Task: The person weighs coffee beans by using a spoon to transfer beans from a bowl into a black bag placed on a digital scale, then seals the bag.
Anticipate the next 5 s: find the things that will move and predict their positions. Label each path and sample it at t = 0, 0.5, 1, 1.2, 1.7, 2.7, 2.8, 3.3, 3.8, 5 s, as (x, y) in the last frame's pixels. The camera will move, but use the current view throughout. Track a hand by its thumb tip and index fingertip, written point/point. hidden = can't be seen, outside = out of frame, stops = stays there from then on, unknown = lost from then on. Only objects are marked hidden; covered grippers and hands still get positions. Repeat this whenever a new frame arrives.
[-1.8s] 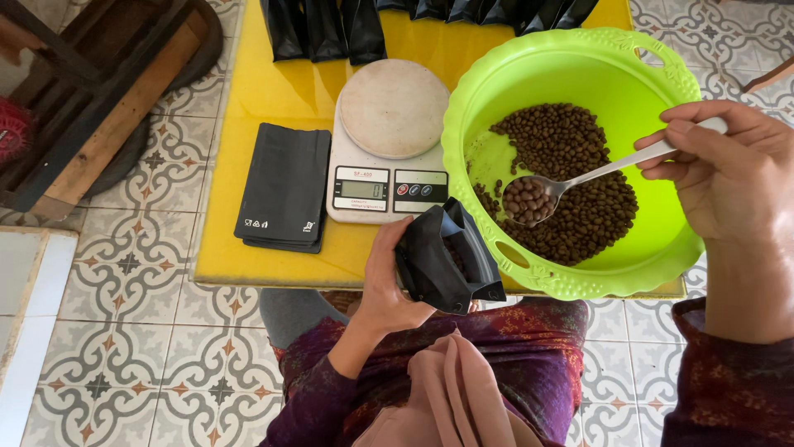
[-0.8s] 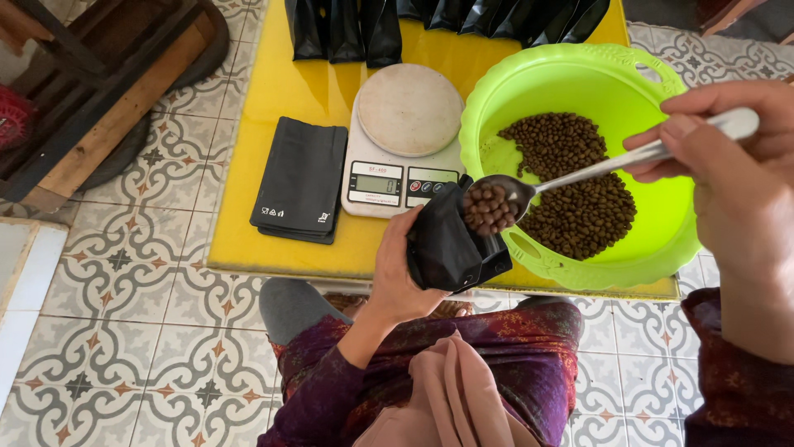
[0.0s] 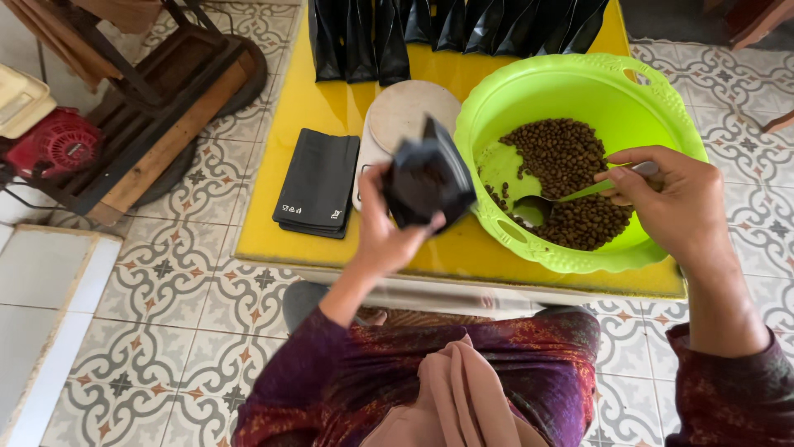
metal spoon: (581, 194) (580, 198) (609, 153) (604, 123) outside (570, 36) (600, 90) (574, 189) (598, 141) outside
open black coffee bag: (428, 180) (412, 91) (409, 82) stops
left hand: (437, 217)/(397, 169) (423, 114)/(389, 86) (418, 112)/(375, 70) (403, 134)/(362, 99) (396, 211)/(379, 181) (391, 212)/(383, 193) (392, 213)/(386, 194) (381, 209)/(376, 198) (382, 210)/(377, 197) (375, 213)/(375, 203)
right hand: (612, 172)/(608, 161) (612, 174)/(606, 165) (667, 128)/(668, 118) (676, 92)/(676, 82) outside (636, 8)/outside (663, 51)/(663, 42) (600, 164)/(595, 155) (657, 108)/(651, 97) outside

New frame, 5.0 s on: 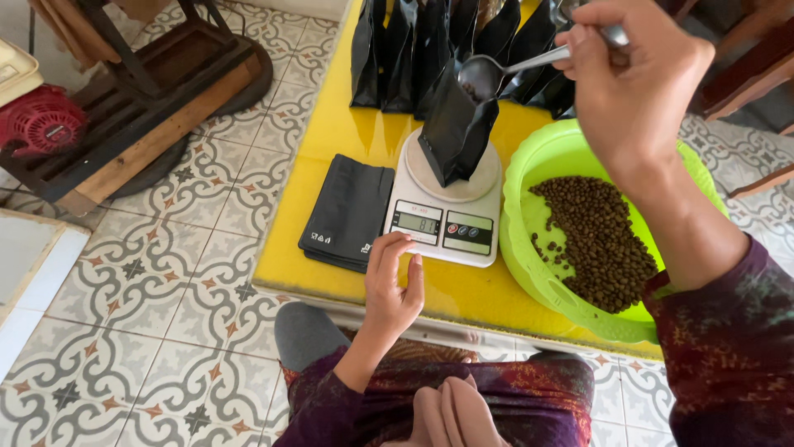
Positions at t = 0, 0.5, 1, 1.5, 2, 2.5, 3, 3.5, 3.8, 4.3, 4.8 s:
metal spoon: (536, 61) (643, 182) (596, 236) (637, 207) (627, 89) (568, 46) (605, 93) (633, 245) (615, 262) (646, 222) (643, 106)
left hand: (416, 256)/(417, 245) (427, 258)/(432, 258) (429, 257)/(435, 257) (433, 260)/(437, 261) (435, 262)/(439, 266) (434, 265)/(437, 271) (433, 266)/(437, 270) (436, 268)/(439, 274) stops
right hand: (585, 21)/(579, 18) (688, 163)/(692, 158) (629, 222)/(617, 213) (701, 188)/(697, 179) (707, 67)/(704, 59) (634, 15)/(627, 11) (677, 83)/(671, 79) (681, 225)/(676, 220) (655, 242)/(645, 233) (708, 204)/(704, 193) (725, 86)/(722, 75)

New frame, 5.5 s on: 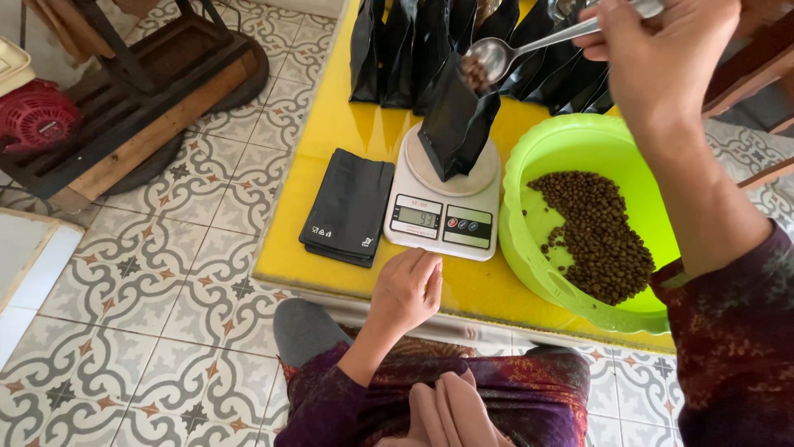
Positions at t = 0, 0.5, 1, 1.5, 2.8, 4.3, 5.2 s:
metal spoon: (552, 38) (635, 142) (636, 245) (616, 242) (569, 45) (604, 248) (512, 76)
right hand: outside/(595, 2) (721, 123)/(699, 129) (674, 228)/(669, 221) (658, 218)/(653, 209) (639, 14)/(627, 12) (638, 238)/(635, 229) (538, 46)/(523, 30)

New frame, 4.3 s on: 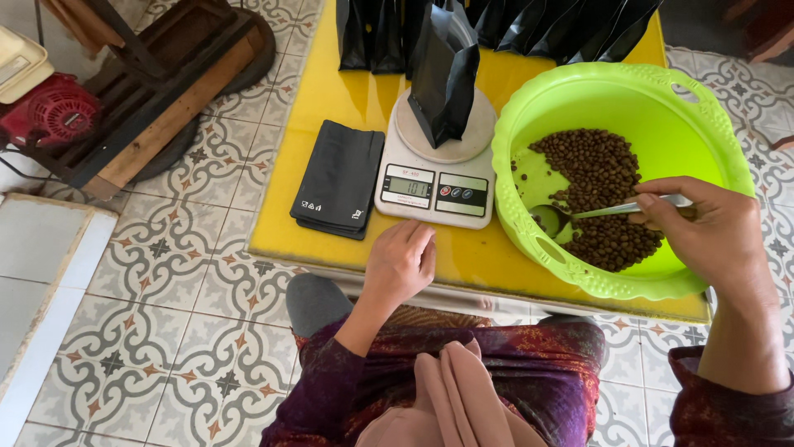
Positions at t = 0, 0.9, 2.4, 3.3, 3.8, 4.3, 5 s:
metal spoon: (605, 211) (481, 22) outside (642, 24) (666, 140) (620, 15) (638, 229)
left hand: (427, 237)/(428, 241) (427, 239)/(427, 248) (426, 240)/(426, 250) (425, 240)/(426, 247) (426, 239)/(426, 246) (426, 238)/(426, 245) (442, 184)/(441, 158)
right hand: (642, 199)/(639, 189) outside outside outside (738, 106)/(736, 92) outside (681, 222)/(681, 212)

